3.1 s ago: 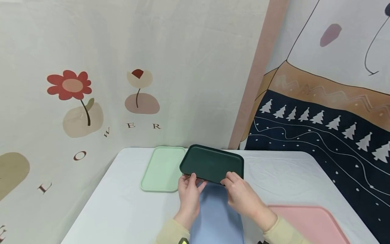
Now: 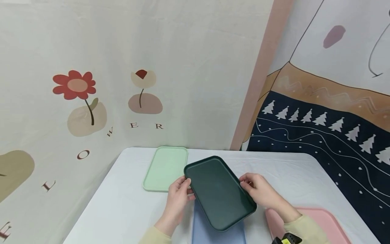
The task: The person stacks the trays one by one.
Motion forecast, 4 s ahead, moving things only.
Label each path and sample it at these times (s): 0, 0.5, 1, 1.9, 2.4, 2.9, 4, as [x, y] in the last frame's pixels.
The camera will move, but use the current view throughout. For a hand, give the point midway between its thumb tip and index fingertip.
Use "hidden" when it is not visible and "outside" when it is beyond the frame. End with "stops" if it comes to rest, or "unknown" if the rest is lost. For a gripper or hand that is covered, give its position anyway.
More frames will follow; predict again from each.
dark green tray: [219, 191] [219, 197] [218, 202] [219, 208] [219, 211] [218, 213] [218, 216]
left hand: [186, 178] [183, 178] [187, 178] [191, 183] [192, 187] [192, 189] [192, 194]
right hand: [235, 183] [235, 190] [235, 201] [236, 215] [237, 220] [237, 223] [238, 224]

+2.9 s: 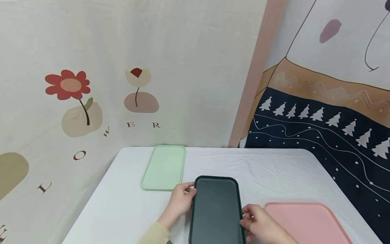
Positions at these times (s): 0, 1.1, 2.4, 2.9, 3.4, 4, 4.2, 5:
left hand: [190, 187] [190, 192] [190, 196] [184, 192] [160, 179] [141, 174] [137, 176] [137, 174]
right hand: [236, 221] [237, 221] [235, 222] [235, 219] [236, 206] [234, 196] [234, 197] [228, 193]

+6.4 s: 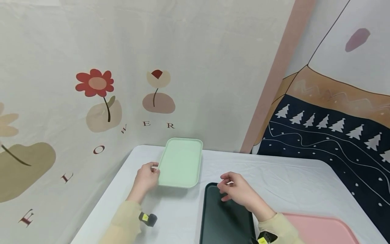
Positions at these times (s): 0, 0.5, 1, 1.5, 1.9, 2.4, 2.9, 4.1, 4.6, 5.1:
light green tray: [180, 162] [187, 163] [193, 166] [196, 168] [202, 172] [208, 173] [215, 175] [222, 189] [223, 196] [226, 201]
left hand: [152, 168] [158, 169] [163, 171] [166, 173] [172, 176] [180, 176] [185, 173] [194, 172] [194, 173] [198, 177]
right hand: [214, 183] [210, 177] [205, 175] [207, 177] [214, 181] [221, 181] [228, 184] [236, 197] [237, 205] [241, 211]

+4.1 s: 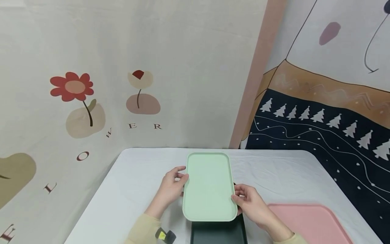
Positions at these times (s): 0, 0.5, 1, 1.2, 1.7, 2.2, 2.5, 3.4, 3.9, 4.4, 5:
light green tray: [210, 186] [210, 194] [214, 198] [216, 200] [217, 205] [218, 208] [218, 210] [217, 213] stops
left hand: [182, 172] [182, 172] [187, 176] [188, 178] [189, 182] [191, 185] [191, 187] [191, 190] [192, 191] stops
right hand: [224, 193] [225, 201] [229, 206] [231, 209] [233, 216] [235, 220] [237, 220] [237, 215] [236, 211] stops

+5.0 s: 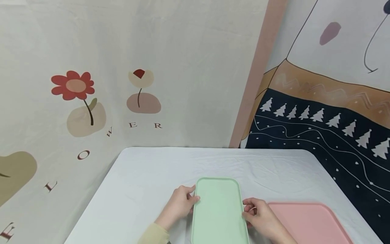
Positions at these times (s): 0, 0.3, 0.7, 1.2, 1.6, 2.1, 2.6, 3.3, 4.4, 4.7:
left hand: [192, 193] [192, 193] [192, 192] [191, 192] [191, 188] [201, 188] [219, 195] [243, 207] [258, 217] [258, 217]
right hand: [237, 209] [236, 210] [236, 211] [239, 210] [248, 208] [261, 208] [276, 204] [289, 198] [297, 203] [298, 204]

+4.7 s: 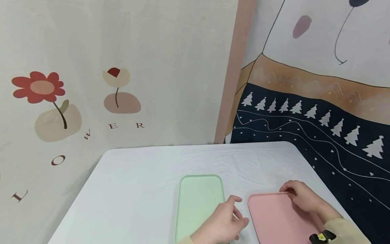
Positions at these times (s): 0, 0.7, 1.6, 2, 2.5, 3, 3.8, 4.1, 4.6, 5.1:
pink tray: [288, 219] [289, 220] [286, 213] [282, 212] [276, 211] [268, 209] [251, 208] [245, 206] [234, 201] [224, 198]
left hand: [240, 211] [242, 212] [242, 212] [241, 209] [232, 201] [223, 194] [208, 184] [203, 180] [199, 182] [193, 183]
right hand: [280, 196] [286, 198] [289, 192] [287, 191] [287, 194] [283, 196] [270, 198] [265, 196] [257, 193] [247, 191]

